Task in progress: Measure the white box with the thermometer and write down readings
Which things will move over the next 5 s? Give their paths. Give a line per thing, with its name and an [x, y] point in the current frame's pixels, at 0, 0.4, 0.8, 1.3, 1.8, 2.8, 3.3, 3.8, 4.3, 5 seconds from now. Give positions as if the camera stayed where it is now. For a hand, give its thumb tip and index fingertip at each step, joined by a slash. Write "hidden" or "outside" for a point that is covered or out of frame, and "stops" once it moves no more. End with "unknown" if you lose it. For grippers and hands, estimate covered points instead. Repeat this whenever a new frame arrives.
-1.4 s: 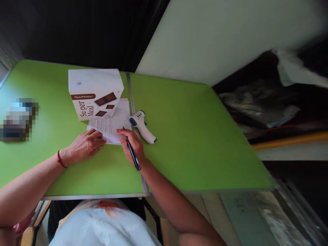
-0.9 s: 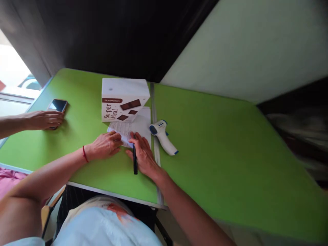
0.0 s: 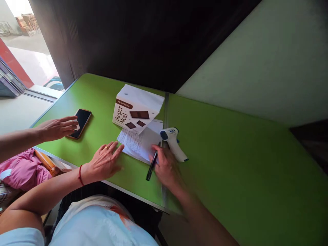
smartphone in brown case: [80, 124] [80, 124] [81, 123] [95, 125] [98, 134] stops
black pen: [153, 163] [146, 151] stops
left hand: [121, 166]/[123, 146] [85, 140]/[72, 125] [90, 131]/[67, 116] [83, 125]/[85, 122] [87, 129]/[95, 127] [88, 129]/[97, 128] [90, 131]/[98, 127] [89, 130]/[98, 127] [91, 131]/[100, 128] [86, 129]/[98, 130]
right hand: [151, 155]/[148, 146] [133, 142]/[126, 133] [89, 125]/[90, 125] [103, 126]/[104, 119] [108, 140]/[106, 128] [104, 147]/[99, 139] [101, 146]/[97, 136] [104, 148]/[100, 140] [101, 146]/[98, 133] [115, 147]/[107, 137]

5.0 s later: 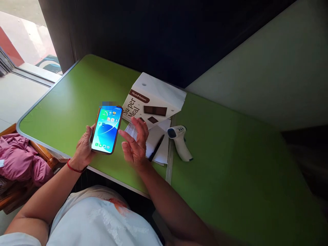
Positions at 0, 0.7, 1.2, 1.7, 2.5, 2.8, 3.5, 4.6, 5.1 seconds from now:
smartphone in brown case: [107, 128] [108, 129] [108, 129] [108, 130] [109, 130] [108, 130] [93, 118] [88, 116] [89, 116]
left hand: [90, 121]/[102, 122] [92, 121]/[105, 121] [93, 123]/[104, 122] [93, 123]/[104, 123] [94, 124]/[104, 123] [92, 124]/[104, 122] [72, 113]/[88, 109] [67, 112]/[84, 108] [67, 111]/[84, 107]
right hand: [123, 144]/[115, 132] [104, 139]/[101, 126] [104, 136]/[100, 123] [102, 137]/[100, 126] [104, 136]/[100, 124] [118, 139]/[113, 121] [116, 144]/[115, 126] [111, 145]/[106, 131] [111, 145]/[106, 130]

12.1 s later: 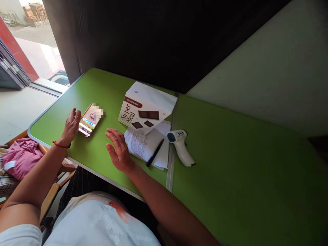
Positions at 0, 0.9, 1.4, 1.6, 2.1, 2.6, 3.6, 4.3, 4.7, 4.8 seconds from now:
white Super Meal box: [146, 109] [146, 109] [146, 109] [146, 109] [146, 109] [146, 109] hidden [168, 90] stops
stack of white paper sheets: [148, 143] [148, 143] [148, 143] [148, 143] [148, 143] [148, 143] [150, 135] [147, 143] [145, 149] [146, 149]
right hand: [107, 146]/[103, 133] [105, 145]/[101, 133] [101, 141]/[99, 131] [99, 139]/[99, 130] [95, 142]/[94, 132] [147, 121]/[174, 98] unknown

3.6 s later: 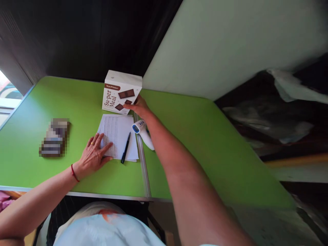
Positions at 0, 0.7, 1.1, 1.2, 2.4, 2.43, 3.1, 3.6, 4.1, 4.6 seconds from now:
black pen: [126, 148] [126, 148] [126, 148] [126, 148] [126, 148] [141, 171] [141, 143] [140, 144] [136, 146] [136, 146]
stack of white paper sheets: [117, 138] [117, 145] [115, 153] [116, 153] [115, 156] stops
left hand: [112, 158]/[111, 144] [115, 164]/[109, 144] [114, 166]/[103, 148] [114, 169]/[104, 145] [89, 137]/[81, 121] [93, 138]/[86, 122] [112, 160]/[107, 136] [109, 162]/[107, 137] [109, 163]/[107, 139] [109, 162]/[108, 141]

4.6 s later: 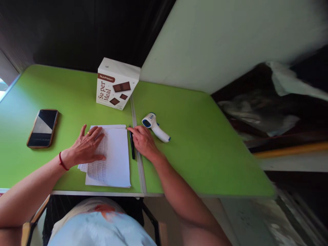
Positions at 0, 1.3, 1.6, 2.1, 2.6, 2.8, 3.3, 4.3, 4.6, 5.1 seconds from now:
white Super Meal box: [117, 85] [117, 85] [114, 84] [115, 89] [116, 98] [121, 94] [114, 114] [110, 116] [109, 114] [113, 115]
white and blue infrared thermometer: [155, 127] [155, 127] [155, 127] [155, 127] [155, 127] [155, 127] [155, 127] [141, 132] [133, 139] [122, 147]
left hand: [104, 158]/[103, 136] [109, 171]/[105, 134] [108, 172]/[104, 133] [107, 170]/[103, 132] [109, 162]/[105, 134] [109, 158]/[106, 138] [106, 134]/[100, 120] [106, 149]/[94, 106] [106, 143]/[93, 105] [104, 143]/[93, 106]
right hand: [134, 134]/[124, 129] [123, 112]/[131, 98] [113, 100]/[124, 84] [116, 106]/[120, 94] [116, 114]/[121, 102] [120, 112]/[124, 102] [121, 127]/[119, 119] [132, 134]/[130, 135] [128, 143]/[124, 137] [117, 150]/[112, 146]

